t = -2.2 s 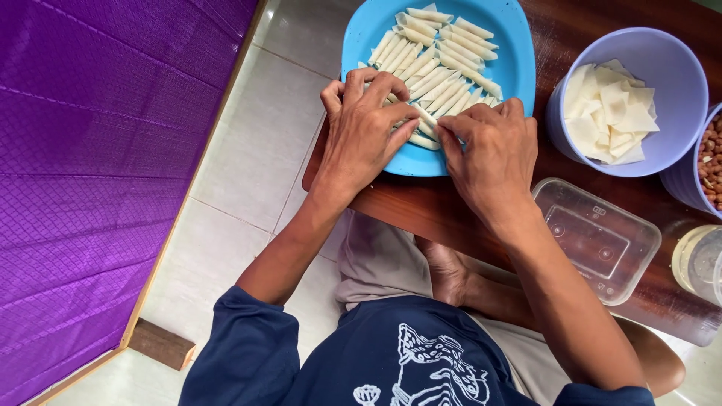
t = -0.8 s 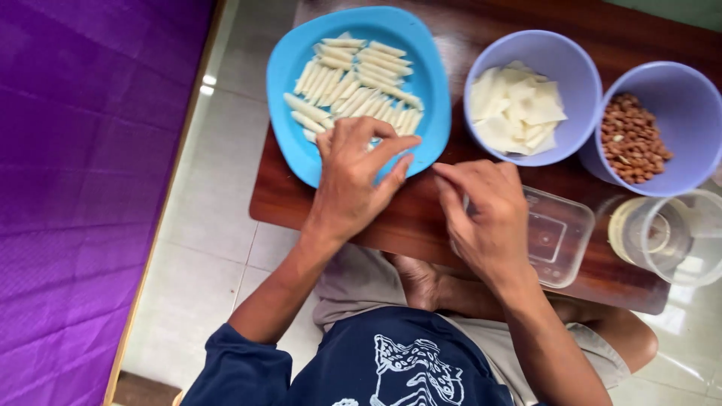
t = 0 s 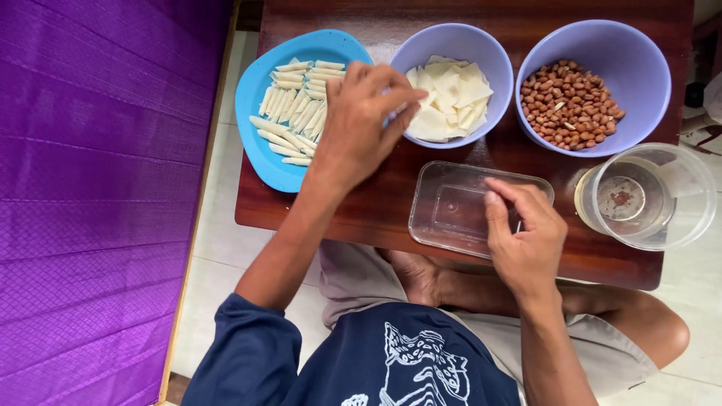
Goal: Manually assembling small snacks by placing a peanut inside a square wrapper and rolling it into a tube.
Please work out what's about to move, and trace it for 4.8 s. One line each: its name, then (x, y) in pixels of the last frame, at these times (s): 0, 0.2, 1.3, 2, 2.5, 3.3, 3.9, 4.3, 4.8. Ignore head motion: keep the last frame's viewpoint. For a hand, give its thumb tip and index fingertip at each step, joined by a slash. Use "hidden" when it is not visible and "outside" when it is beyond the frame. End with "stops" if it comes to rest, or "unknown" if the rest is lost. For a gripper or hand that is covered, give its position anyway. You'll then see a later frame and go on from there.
square white wrapper: hidden hidden (463, 112) (517, 102) (423, 97) (450, 128) (486, 204) (514, 195) (505, 191)
left hand: (415, 108)/(427, 95) (426, 84)/(443, 74) (455, 104)/(458, 107) (401, 86)/(419, 115) (345, 89)/(382, 83) (442, 125)/(437, 84) (485, 183)/(487, 190) (511, 214)/(504, 194) (483, 190)/(492, 178)
right hand: (489, 196)/(487, 179) (490, 194)/(487, 178) (468, 108)/(475, 84) (539, 97)/(536, 116) (419, 101)/(417, 85) (455, 119)/(461, 115) (499, 186)/(500, 182) (530, 185)/(543, 168) (529, 192)/(533, 182)

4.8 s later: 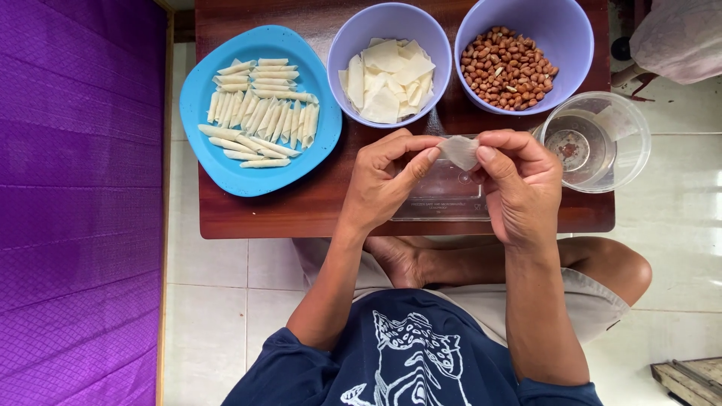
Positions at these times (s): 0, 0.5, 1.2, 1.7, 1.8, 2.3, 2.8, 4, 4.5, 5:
square white wrapper: (459, 152) (439, 170) (443, 155) (438, 157) (445, 164) (436, 166) (442, 168) (439, 169) stops
left hand: (437, 154)/(444, 141) (426, 166)/(439, 153) (444, 169)/(441, 145) (444, 163)/(442, 142) (442, 158)/(444, 145) (438, 172)/(438, 155) (447, 184)/(442, 173) (431, 176)/(436, 157) (432, 170)/(440, 154) (476, 31)/(498, 15)
right hand: (482, 150)/(485, 141) (449, 160)/(449, 156) (453, 151)/(462, 143) (451, 154)/(463, 145) (449, 153)/(457, 146) (441, 170)/(449, 157) (457, 168)/(459, 163) (436, 176)/(440, 169) (454, 168)/(451, 161) (503, 88)/(499, 52)

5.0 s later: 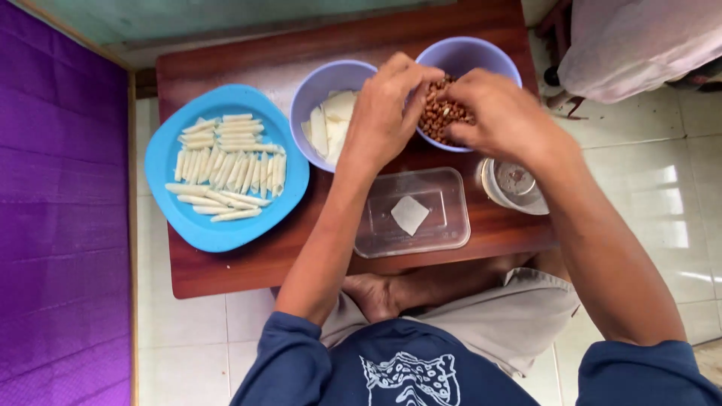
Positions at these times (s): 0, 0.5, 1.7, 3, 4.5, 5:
left hand: (423, 89)/(439, 76) (423, 94)/(437, 79) (428, 96)/(438, 83) (430, 96)/(437, 86) (394, 204)/(394, 194) (390, 198)/(388, 187)
right hand: (457, 131)/(448, 99) (467, 91)/(461, 80) (466, 87)/(458, 78) (464, 94)/(475, 98) (435, 198)/(430, 195) (418, 207)/(415, 212)

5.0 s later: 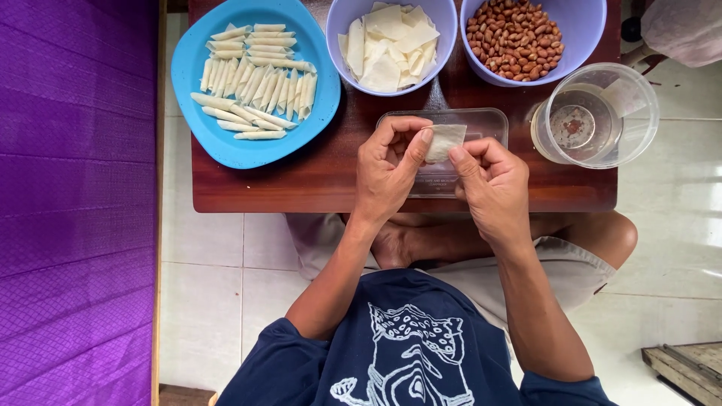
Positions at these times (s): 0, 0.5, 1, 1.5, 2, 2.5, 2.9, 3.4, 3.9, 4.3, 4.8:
square white wrapper: (444, 142) (434, 149) (441, 155) (439, 153) (430, 142) (435, 137) (427, 138) (438, 141) (441, 147) stops
left hand: (428, 133)/(428, 121) (439, 147)/(438, 121) (433, 151)/(444, 136) (429, 148)/(438, 136) (440, 166)/(426, 119) (434, 153)/(433, 143) (426, 145)/(422, 124) (432, 144)/(430, 116) (428, 169)/(430, 149) (431, 161)/(435, 150) (443, 153)/(441, 141)
right hand: (456, 150)/(451, 156) (453, 153)/(449, 146) (460, 151)/(454, 145) (443, 161)/(449, 135) (455, 146)/(457, 139) (447, 147)/(455, 139) (448, 145)/(455, 131) (452, 145)/(459, 127) (483, 154)/(465, 155) (488, 148)/(463, 143) (456, 179)/(457, 174)

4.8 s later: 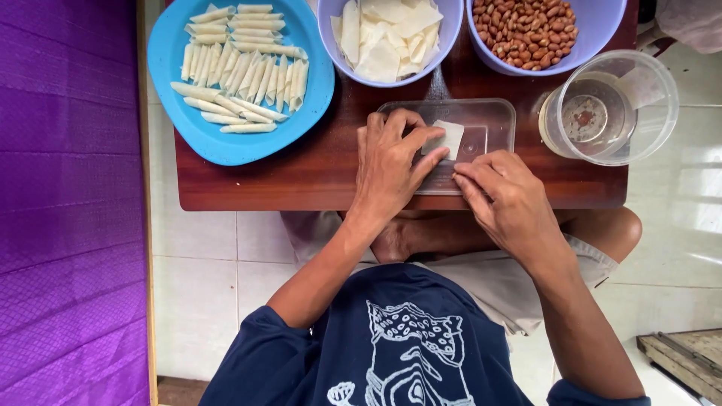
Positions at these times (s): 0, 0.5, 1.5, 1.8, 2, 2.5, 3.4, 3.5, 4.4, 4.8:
left hand: (443, 148)/(442, 135) (434, 156)/(442, 152) (444, 170)/(443, 166) (442, 169)/(442, 166) (441, 171)/(441, 169) (440, 171)/(443, 167) (448, 167)/(441, 165) (449, 167)/(443, 166) (441, 165)/(437, 161) (438, 170)/(434, 165)
right hand: (457, 176)/(458, 170) (478, 156)/(477, 156) (482, 155)/(480, 152) (455, 164)/(450, 161) (454, 167)/(451, 166) (454, 165)/(453, 164) (454, 166)/(454, 163) (456, 167)/(453, 168) (449, 163)/(449, 160) (453, 170)/(450, 160)

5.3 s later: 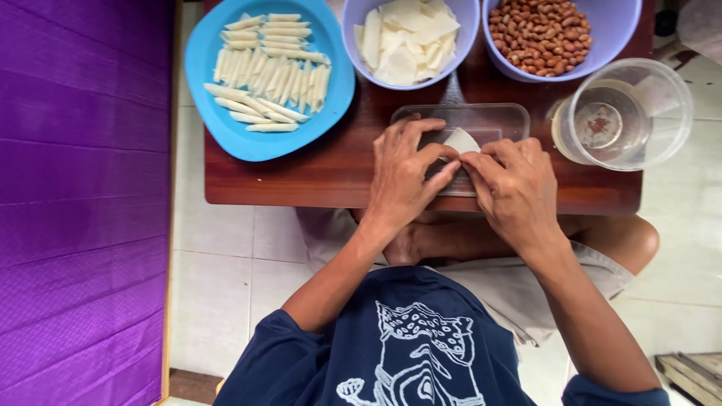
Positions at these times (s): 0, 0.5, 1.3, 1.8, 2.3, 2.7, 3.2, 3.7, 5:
right hand: (466, 161)/(466, 161) (464, 159)/(462, 158) (460, 159)/(464, 147) (465, 154)/(464, 151) (466, 160)/(469, 160) (465, 161)/(467, 159) (466, 163)/(462, 162) stops

